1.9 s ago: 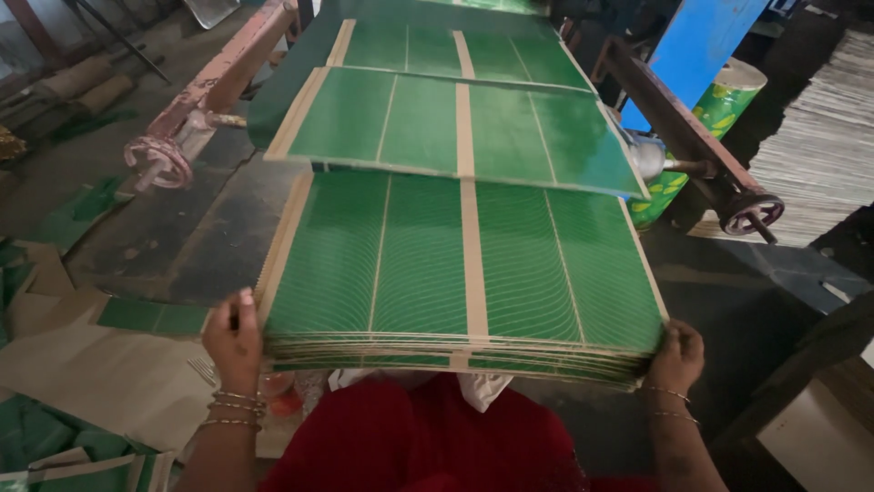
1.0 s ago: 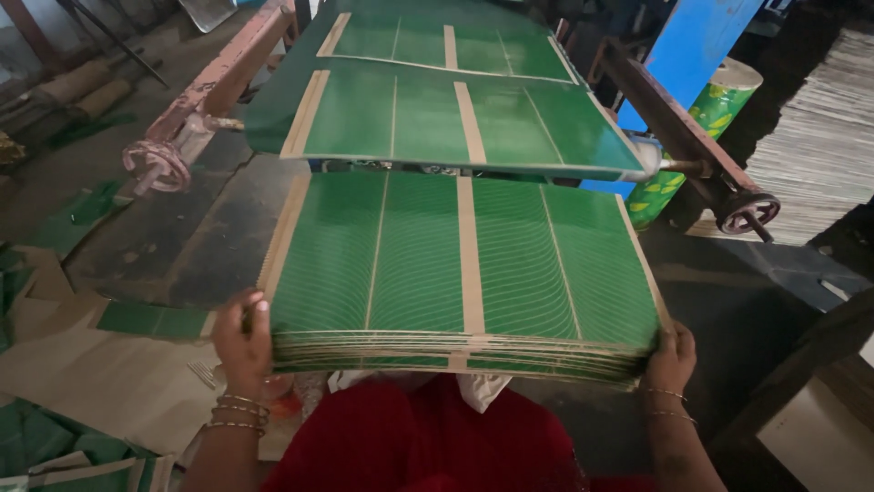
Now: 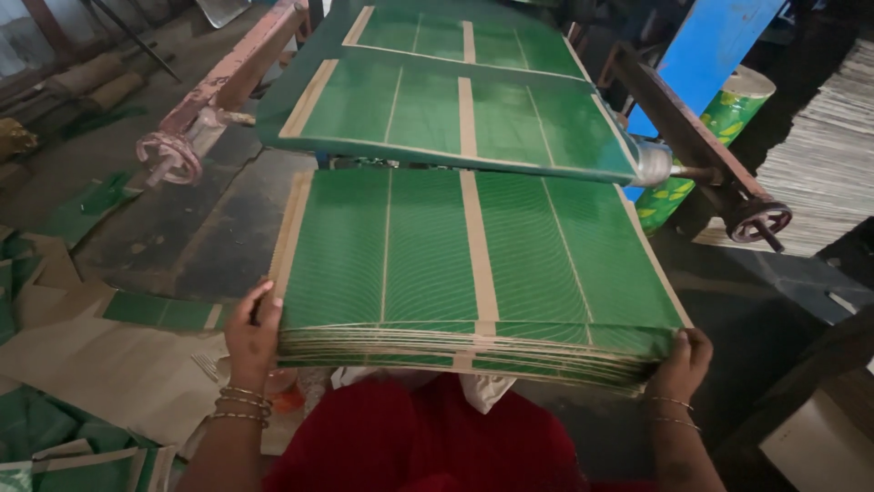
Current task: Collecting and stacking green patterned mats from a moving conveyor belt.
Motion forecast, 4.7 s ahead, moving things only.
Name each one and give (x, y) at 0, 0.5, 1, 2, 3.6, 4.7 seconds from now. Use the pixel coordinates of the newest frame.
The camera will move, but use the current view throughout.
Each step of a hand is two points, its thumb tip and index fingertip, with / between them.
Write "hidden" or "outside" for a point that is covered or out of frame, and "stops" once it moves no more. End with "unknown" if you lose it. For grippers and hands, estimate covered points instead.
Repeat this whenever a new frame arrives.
thick stack of green patterned mats: (474, 268) (478, 295) (474, 261) (474, 264) (622, 374) (756, 397)
thin stack of green patterned mats: hidden hidden hidden hidden (482, 145) (470, 248)
left hand: (276, 299)/(270, 282) (269, 302)/(257, 276) (270, 300)/(265, 283) (265, 299)/(253, 280) (309, 266)/(304, 259) (314, 293)/(297, 267)
right hand: (681, 336)/(686, 327) (693, 334)/(695, 335) (678, 332)/(680, 331) (677, 329)/(679, 314) (708, 454)/(729, 440) (677, 436)/(698, 382)

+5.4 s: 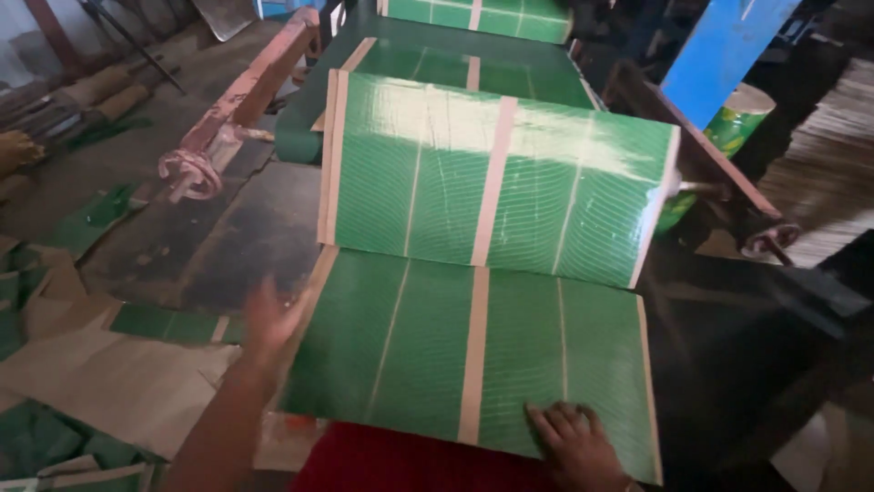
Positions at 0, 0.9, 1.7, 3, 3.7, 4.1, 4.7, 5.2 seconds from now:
thin stack of green patterned mats: (474, 355) (479, 384) (494, 349) (482, 329) (477, 338) (476, 343) (492, 340) (487, 331)
green patterned mat: (493, 184) (569, 214) (499, 339) (490, 334) hidden hidden hidden hidden
left hand: (309, 290)/(269, 274) (364, 229)/(364, 228) (321, 313)/(307, 294) (359, 406)/(348, 348) (255, 344)/(268, 356) (276, 306)/(260, 309) (302, 329)/(292, 306) (289, 367)/(292, 354)
right hand: (547, 469)/(535, 409) (554, 445)/(534, 393) (555, 427)/(534, 376) (553, 418)/(565, 368) (680, 383)/(669, 390) (658, 382)/(667, 384) (575, 413)/(577, 379) (538, 410)/(525, 381)

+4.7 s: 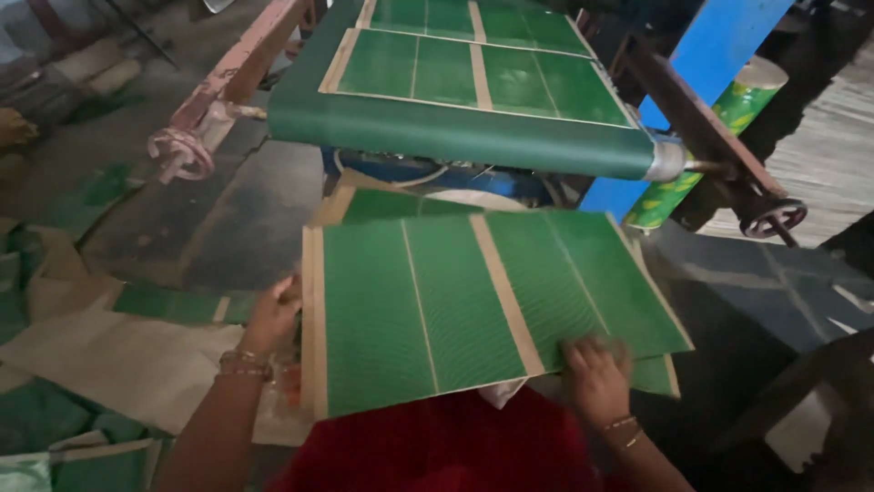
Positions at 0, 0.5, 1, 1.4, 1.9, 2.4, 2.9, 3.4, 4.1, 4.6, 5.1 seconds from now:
thin stack of green patterned mats: (485, 301) (480, 290) (479, 310) (477, 300) (476, 320) (481, 285) (484, 321) (473, 288) (530, 370) stops
stack of green patterned mats: hidden hidden hidden hidden hidden hidden (410, 153) (410, 153) (462, 299) (524, 299) (549, 273)
left hand: (301, 295)/(291, 273) (289, 329)/(291, 317) (292, 321)/(287, 314) (296, 301)/(267, 312) (292, 298)/(273, 292) (305, 298)/(287, 301) (282, 299)/(269, 304) (300, 312)/(275, 294) (305, 296)/(307, 284) (305, 303)/(308, 297) (284, 302)/(283, 296)
right hand: (564, 367)/(566, 335) (529, 365)/(517, 339) (532, 382)/(532, 326) (542, 375)/(554, 320) (560, 380)/(574, 334) (538, 379)/(553, 320) (657, 342)/(659, 351) (636, 346)/(650, 344) (714, 373)/(711, 385) (662, 346)/(667, 352) (670, 334)/(672, 326)

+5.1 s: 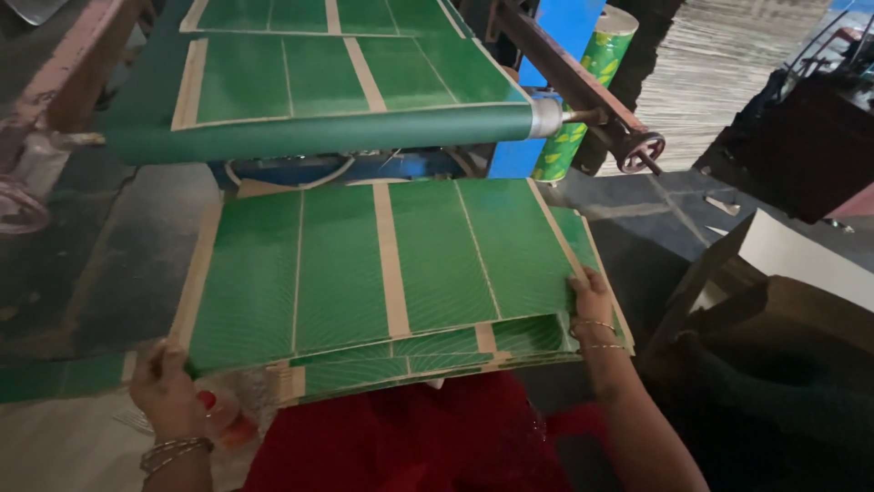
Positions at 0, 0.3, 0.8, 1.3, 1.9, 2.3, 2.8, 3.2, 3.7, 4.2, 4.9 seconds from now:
stack of green patterned mats: (389, 262) (373, 267) (356, 318) (355, 273) (314, 288) (309, 302) (254, 367) (283, 300) (304, 332) (331, 292) (496, 323)
left hand: (174, 348)/(172, 342) (167, 353)/(168, 352) (168, 340)/(163, 326) (176, 344)/(166, 336) (147, 349)/(145, 342) (159, 350)/(158, 348) (141, 346)/(153, 343) (137, 352)/(136, 334) (140, 348)/(129, 337) (150, 355)/(149, 343) unknown
right hand: (576, 275)/(578, 268) (586, 276)/(581, 274) (586, 269)/(580, 263) (570, 274)/(569, 264) (574, 266)/(573, 259) (572, 268)/(568, 258) (580, 260)/(572, 259) (571, 265)/(568, 252) (574, 261)/(566, 257) (566, 271)/(564, 259) (580, 278)/(576, 272)

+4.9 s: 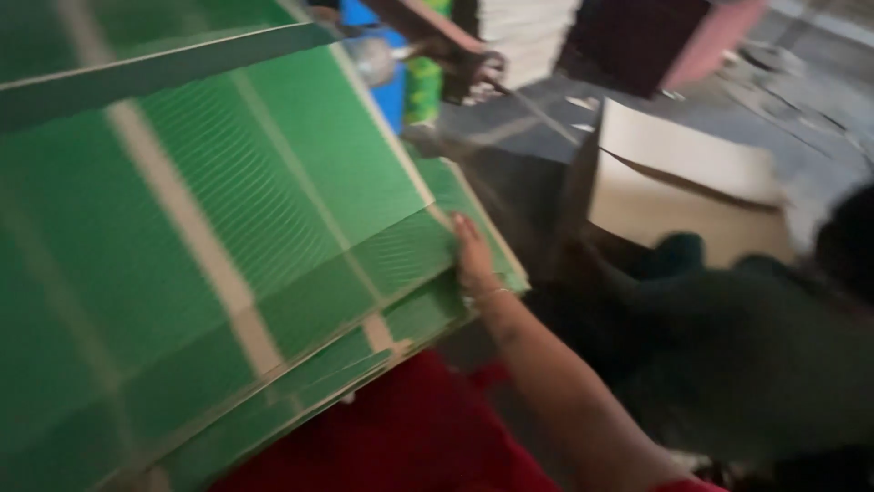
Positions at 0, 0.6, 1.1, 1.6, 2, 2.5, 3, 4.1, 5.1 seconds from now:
stack of green patterned mats: (259, 348) (228, 289) (252, 322) (231, 288) (244, 306) (230, 282) (246, 308) (226, 290) (249, 315)

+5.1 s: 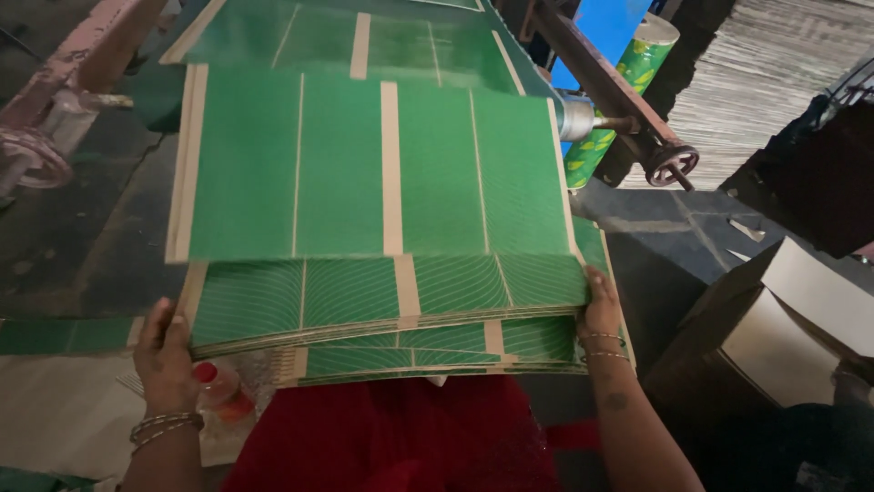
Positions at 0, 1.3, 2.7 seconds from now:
stack of green patterned mats: (404, 280) (381, 246) (397, 251)
left hand: (179, 320)/(170, 302) (163, 315)/(151, 306) (181, 314)/(179, 310)

